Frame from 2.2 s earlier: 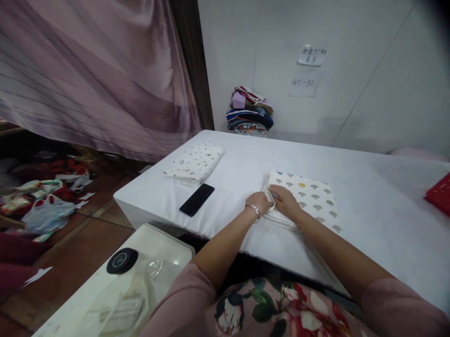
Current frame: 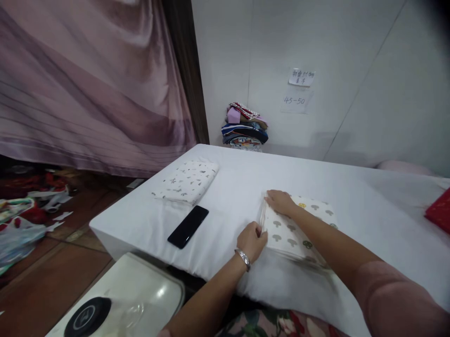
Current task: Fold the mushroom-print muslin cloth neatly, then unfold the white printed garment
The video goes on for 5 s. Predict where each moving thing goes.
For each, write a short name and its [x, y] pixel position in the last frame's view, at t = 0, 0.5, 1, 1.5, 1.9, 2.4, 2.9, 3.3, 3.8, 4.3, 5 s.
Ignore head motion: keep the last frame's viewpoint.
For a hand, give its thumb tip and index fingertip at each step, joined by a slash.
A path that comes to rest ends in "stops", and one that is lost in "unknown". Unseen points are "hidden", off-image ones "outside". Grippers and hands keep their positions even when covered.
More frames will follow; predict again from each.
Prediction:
mushroom-print muslin cloth: [297, 227] [297, 226] [307, 232] [305, 242] [289, 227] [287, 222] [284, 222] [283, 224] [285, 221] [290, 222] [304, 218]
left hand: [263, 233]/[261, 235] [263, 233]/[261, 223] [265, 221]/[265, 217] [268, 208]/[262, 208] [256, 199]/[254, 200] [262, 198]/[256, 192] [277, 215]/[266, 201] [277, 216]/[266, 201] [276, 216]/[266, 201] [259, 200]/[254, 193] [285, 209]/[278, 197]
right hand: [266, 198]/[266, 194] [268, 196]/[269, 190] [315, 205]/[318, 211] [334, 227]/[337, 240] [315, 213]/[319, 222] [305, 210]/[306, 202] [289, 208]/[289, 198] [278, 196]/[279, 187] [290, 198]/[290, 190] unknown

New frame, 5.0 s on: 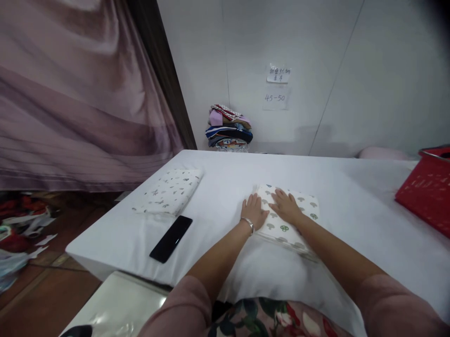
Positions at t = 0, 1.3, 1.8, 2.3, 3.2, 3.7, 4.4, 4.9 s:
mushroom-print muslin cloth: [285, 217] [285, 216] [288, 218] [293, 219] stops
right hand: [272, 203]/[272, 194] [287, 206]/[290, 196] [307, 217]/[315, 208] [311, 204]/[309, 194] [267, 203]/[264, 198] [264, 211]/[265, 213] [268, 210]/[266, 213] [268, 210]/[266, 212]

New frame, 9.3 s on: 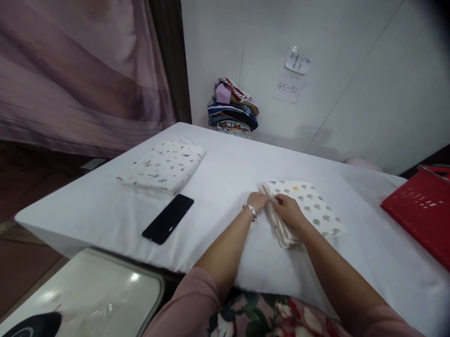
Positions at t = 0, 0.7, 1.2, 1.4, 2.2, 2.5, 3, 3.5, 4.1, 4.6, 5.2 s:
right hand: [275, 204]/[272, 202] [275, 202]/[272, 200] [275, 203]/[272, 201] [276, 202]/[273, 200] [275, 201]/[271, 199] [273, 202]/[269, 201] [277, 206]/[270, 205] [266, 186]/[264, 184] stops

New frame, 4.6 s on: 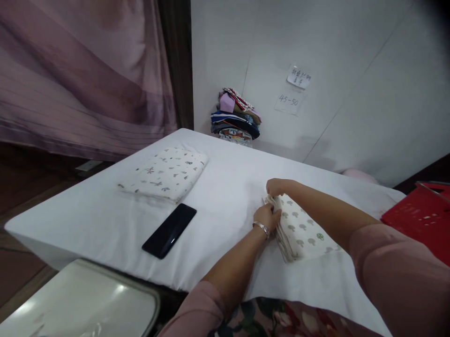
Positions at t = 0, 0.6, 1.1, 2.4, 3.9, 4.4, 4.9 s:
left hand: [279, 211]/[275, 213] [279, 210]/[275, 213] [276, 210]/[272, 209] [276, 210]/[269, 199] [273, 209]/[269, 207] stops
right hand: [273, 200]/[270, 198] [273, 197]/[269, 195] [271, 195]/[267, 197] [269, 199]/[267, 199] [262, 197]/[261, 193] [285, 211]/[284, 201] [275, 202]/[271, 194]

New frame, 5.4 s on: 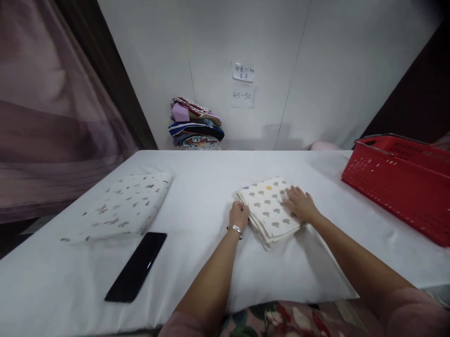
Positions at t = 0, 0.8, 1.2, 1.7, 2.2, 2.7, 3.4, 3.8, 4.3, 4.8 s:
mushroom-print muslin cloth: [274, 209] [279, 210] [284, 212] [285, 212] [285, 211] [286, 211] [285, 211] [284, 210] stops
left hand: [248, 207]/[244, 206] [253, 214]/[245, 210] [267, 235]/[255, 226] [265, 231]/[258, 226] [258, 226]/[253, 223] [260, 215]/[259, 226] [256, 221]/[256, 223] [255, 213]/[254, 216] [253, 211]/[246, 209] [251, 209]/[249, 216]
right hand: [285, 204]/[282, 194] [292, 231]/[284, 222] [278, 238]/[270, 233] [277, 248]/[271, 238] [279, 239]/[273, 236] [277, 243]/[271, 237] [280, 233]/[272, 226] [273, 236]/[265, 229] stops

